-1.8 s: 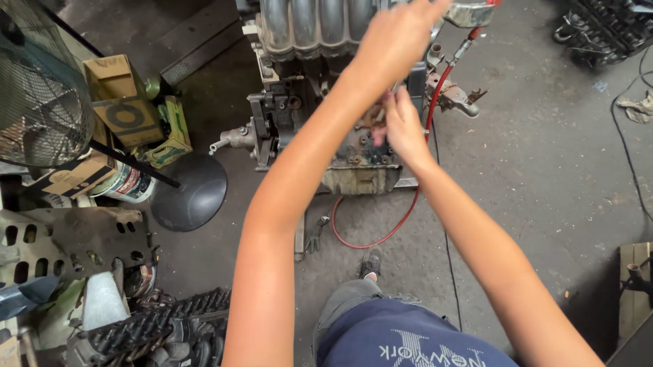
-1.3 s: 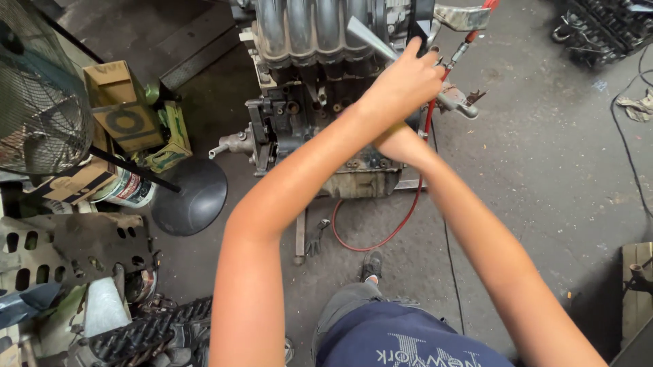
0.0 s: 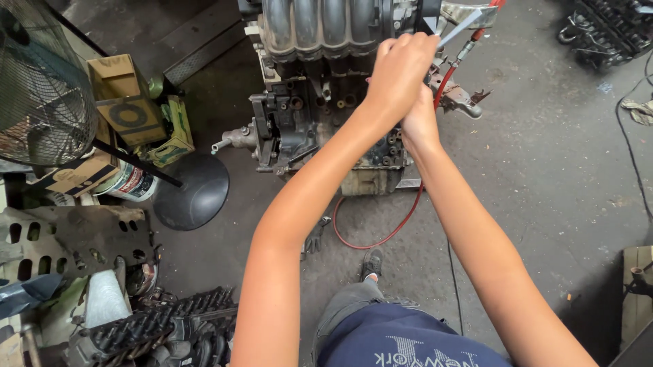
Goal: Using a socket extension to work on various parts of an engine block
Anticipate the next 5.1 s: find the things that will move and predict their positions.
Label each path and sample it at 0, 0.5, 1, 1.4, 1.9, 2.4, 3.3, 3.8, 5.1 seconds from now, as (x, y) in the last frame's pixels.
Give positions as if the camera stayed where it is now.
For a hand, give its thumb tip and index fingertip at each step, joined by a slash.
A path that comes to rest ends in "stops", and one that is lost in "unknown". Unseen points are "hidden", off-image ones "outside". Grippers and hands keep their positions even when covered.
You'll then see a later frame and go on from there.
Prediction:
metal T-handle socket wrench: (433, 53) (426, 70) (427, 53) (415, 25) (409, 41) (410, 44) (416, 41) (414, 32) (435, 38)
left hand: (424, 63)/(433, 52) (410, 74)/(418, 81) (408, 110)/(410, 86) (415, 48)/(415, 48) (406, 24)/(410, 33) (406, 6)/(406, 32) (421, 14)/(424, 15) (426, 19)/(423, 35) (431, 24)/(429, 47)
right hand: (397, 90)/(395, 100) (431, 36)/(386, 26) (423, 60)/(443, 47) (404, 55)/(405, 12) (421, 77)/(445, 57) (413, 32)/(450, 15) (400, 26)/(432, 0) (396, 88)/(434, 52) (444, 40)/(459, 8)

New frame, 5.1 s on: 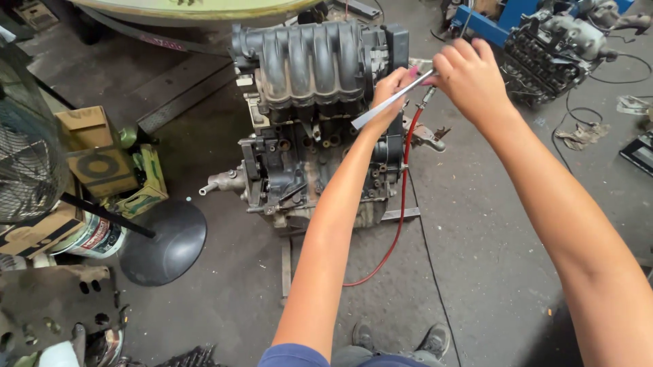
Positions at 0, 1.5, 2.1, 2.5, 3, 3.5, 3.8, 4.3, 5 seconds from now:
metal T-handle socket wrench: (416, 83) (395, 84) (396, 91) (394, 102) (389, 94) (389, 88) (390, 85) (394, 84) (395, 75)
left hand: (412, 72)/(411, 90) (377, 66)/(354, 41) (378, 114)/(391, 107) (334, 59)/(358, 64) (334, 37)/(358, 47) (366, 12)/(380, 28) outside/(398, 22) outside/(424, 22) outside/(430, 18)
right hand: (424, 84)/(435, 59) (416, 88)/(376, 92) (397, 84)/(405, 72) (383, 106)/(416, 107) (400, 99)/(410, 121) (401, 101)/(411, 119) (400, 100)/(404, 120) (399, 98)/(396, 118) (401, 92)/(404, 120)

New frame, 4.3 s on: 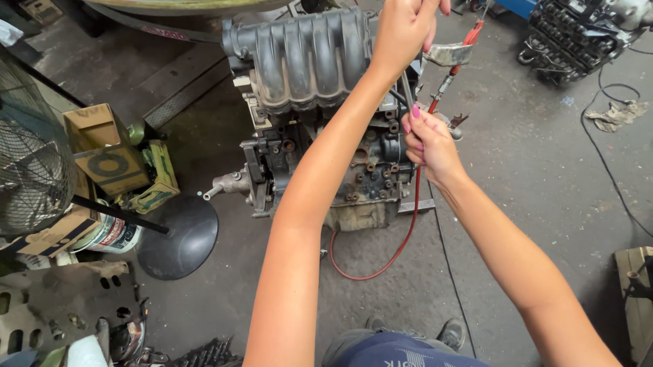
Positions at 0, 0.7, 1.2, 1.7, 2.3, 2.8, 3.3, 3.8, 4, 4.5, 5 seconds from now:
metal T-handle socket wrench: (408, 94) (409, 85) (412, 82) (416, 121) (410, 86) (412, 76) (413, 77) (454, 112) (461, 225) (431, 308) (425, 250)
left hand: outside/(445, 18) outside/(453, 14) outside/(469, 23) (433, 21)/(449, 41) outside/(433, 20) outside/(446, 17) outside/(455, 16) unknown
right hand: (414, 108)/(410, 131) (416, 102)/(419, 135) (413, 102)/(406, 133) (414, 127)/(405, 157) (413, 97)/(407, 131) (412, 90)/(399, 126) (411, 88)/(397, 121) (441, 139)/(460, 175) (446, 228)/(470, 237) (434, 303)/(435, 306) (410, 254)/(405, 251)

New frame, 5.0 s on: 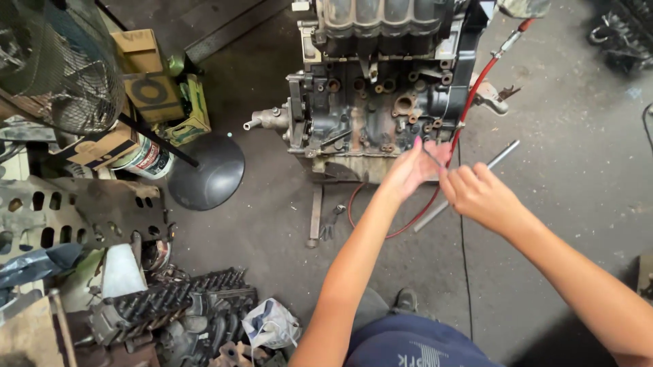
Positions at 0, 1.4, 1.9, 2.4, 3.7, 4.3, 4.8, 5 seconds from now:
metal T-handle socket wrench: (465, 187) (410, 71) (407, 69) (399, 77) (385, 95) (389, 93) (400, 105) (399, 100)
left hand: (424, 139)/(439, 142) (391, 58)/(404, 55) (390, 59)/(400, 54) (386, 59)/(394, 56) (381, 63)/(400, 57) (391, 60)/(399, 61) (396, 66)/(403, 67) (392, 62)/(400, 62)
right hand: (453, 184)/(448, 180) (389, 72)/(380, 68) (387, 73)/(383, 71) (379, 73)/(378, 76) (407, 96)/(413, 93) (332, 90)/(326, 69) (386, 98)/(396, 62) (402, 93)/(413, 68)

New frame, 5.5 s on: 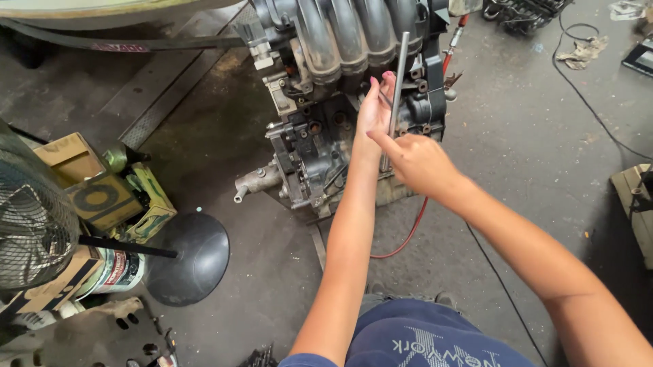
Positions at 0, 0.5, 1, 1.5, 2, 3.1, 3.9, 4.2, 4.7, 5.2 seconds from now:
metal T-handle socket wrench: (395, 104) (409, 106) (408, 116) (413, 118) (412, 111) (417, 95) (408, 119) (398, 119) (397, 115) (397, 106)
left hand: (376, 76)/(388, 74) (376, 86)/(398, 82) (413, 62)/(422, 50) (438, 164)/(428, 150) (381, 127)/(392, 129) (406, 142)/(400, 123) (403, 121)/(386, 101) (389, 94)/(390, 101) (393, 83)/(397, 85) (389, 71)/(395, 93)
right hand: (390, 149)/(376, 130) (435, 64)/(438, 74) (409, 153)/(415, 146) (387, 137)/(387, 115) (419, 112)/(440, 108) (402, 151)/(395, 88) (382, 126)/(370, 143) (366, 155)/(361, 148) (365, 110)/(356, 77) (400, 159)/(429, 144)

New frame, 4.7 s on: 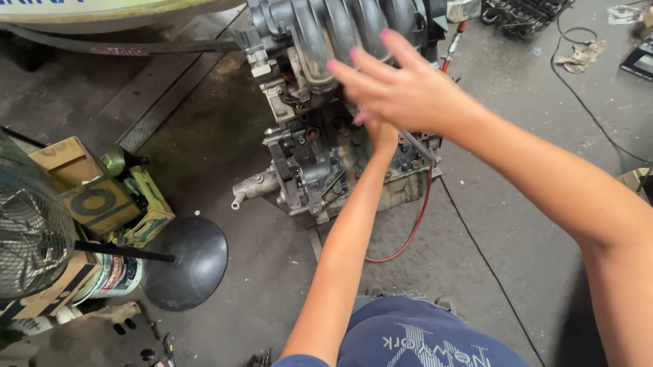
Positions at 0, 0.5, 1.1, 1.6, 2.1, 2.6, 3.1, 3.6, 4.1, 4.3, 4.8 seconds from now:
metal T-handle socket wrench: (393, 122) (392, 114) (387, 126) (396, 122) (378, 122) (383, 119) (392, 111) (393, 127) (404, 129) (411, 141) (418, 131)
left hand: (388, 90)/(393, 91) (385, 78)/(391, 100) (384, 96)/(392, 103) (382, 80)/(388, 102) (366, 89)/(375, 89) (365, 105)/(362, 95) (390, 152)/(389, 140) (392, 151)/(408, 155) (383, 179)/(410, 156) (379, 198)/(403, 175) (342, 202)/(364, 183)
right hand: (360, 118)/(350, 85) (397, 167)/(426, 152) (378, 123)/(383, 104) (405, 129)/(417, 106) (375, 118)/(351, 118) (353, 127)/(372, 109) (367, 106)/(379, 100) (399, 142)/(389, 111) (409, 147)/(398, 105) (409, 154)/(408, 108) (416, 150)/(437, 111)

